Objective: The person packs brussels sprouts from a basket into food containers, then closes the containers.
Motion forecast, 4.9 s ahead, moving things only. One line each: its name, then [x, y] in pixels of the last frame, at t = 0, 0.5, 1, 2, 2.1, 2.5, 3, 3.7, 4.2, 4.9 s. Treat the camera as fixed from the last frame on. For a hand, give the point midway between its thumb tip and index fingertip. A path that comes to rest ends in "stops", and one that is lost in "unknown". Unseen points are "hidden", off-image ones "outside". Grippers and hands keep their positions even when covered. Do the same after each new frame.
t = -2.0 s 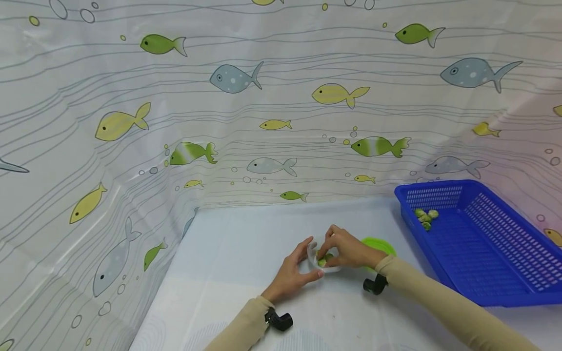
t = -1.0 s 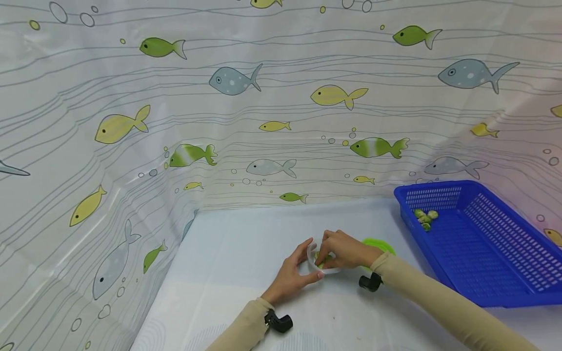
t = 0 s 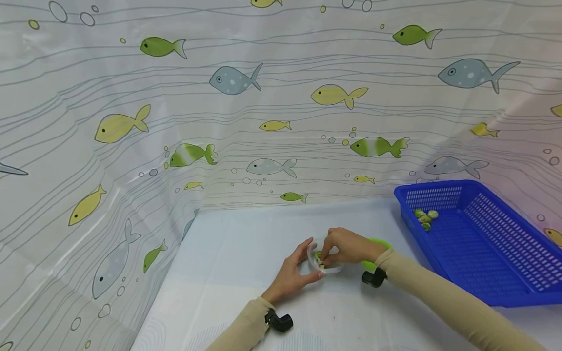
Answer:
right hand: [319, 264] [352, 220] [401, 194] [425, 224] [424, 226] [422, 227] [424, 228] stops

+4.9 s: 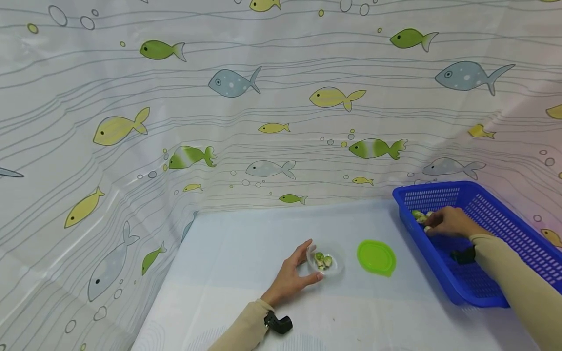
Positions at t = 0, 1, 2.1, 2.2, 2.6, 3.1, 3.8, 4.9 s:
brussels sprout: [428, 229] [426, 226] [411, 205] [408, 205] [396, 204] [371, 214] [344, 231] [333, 256]
right hand: [424, 232] [420, 226] [409, 207] [406, 206] [394, 205] [369, 216] [340, 233] [327, 260]

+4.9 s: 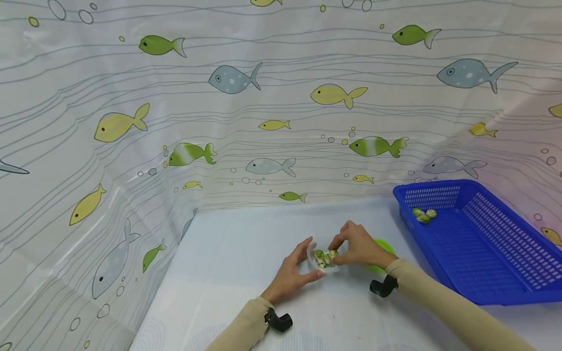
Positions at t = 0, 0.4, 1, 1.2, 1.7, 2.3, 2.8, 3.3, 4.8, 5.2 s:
right hand: [327, 258] [328, 262] [327, 266] [327, 266] [325, 265] [326, 265] [331, 250] [357, 213] [431, 210] [431, 212]

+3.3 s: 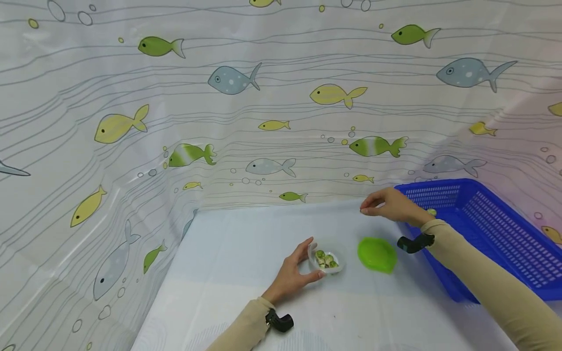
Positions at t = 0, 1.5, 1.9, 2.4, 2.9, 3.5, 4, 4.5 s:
brussels sprout: [431, 213] [431, 213] [430, 212] [431, 212] [431, 210] [432, 205] [426, 200] [411, 196]
right hand: [358, 213] [431, 209] [431, 211] [430, 211] [429, 211] [429, 205] [422, 201] [410, 198]

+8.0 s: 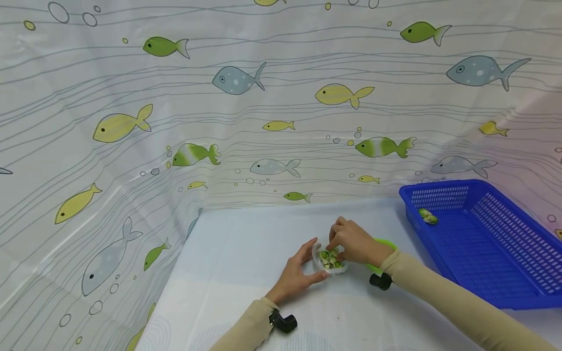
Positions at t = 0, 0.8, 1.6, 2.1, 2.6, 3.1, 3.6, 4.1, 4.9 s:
right hand: [328, 257] [330, 253] [347, 231] [407, 200] [435, 214] [430, 219] stops

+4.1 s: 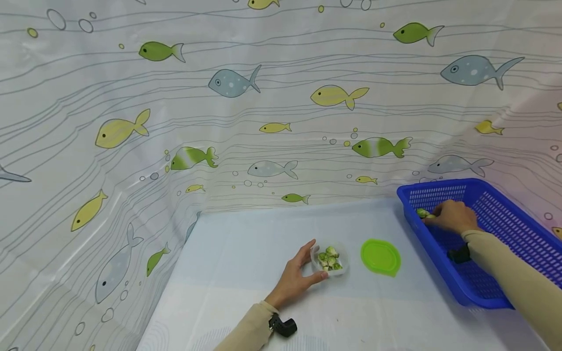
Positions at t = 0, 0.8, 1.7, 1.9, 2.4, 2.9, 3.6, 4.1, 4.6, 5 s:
brussels sprout: [428, 218] [431, 217] [434, 209] [432, 204] [417, 196] [399, 198] [367, 214] [348, 230] [334, 247] [323, 259]
right hand: [426, 219] [430, 218] [432, 208] [430, 202] [416, 193] [398, 197] [365, 214] [345, 230] [330, 246] [320, 259]

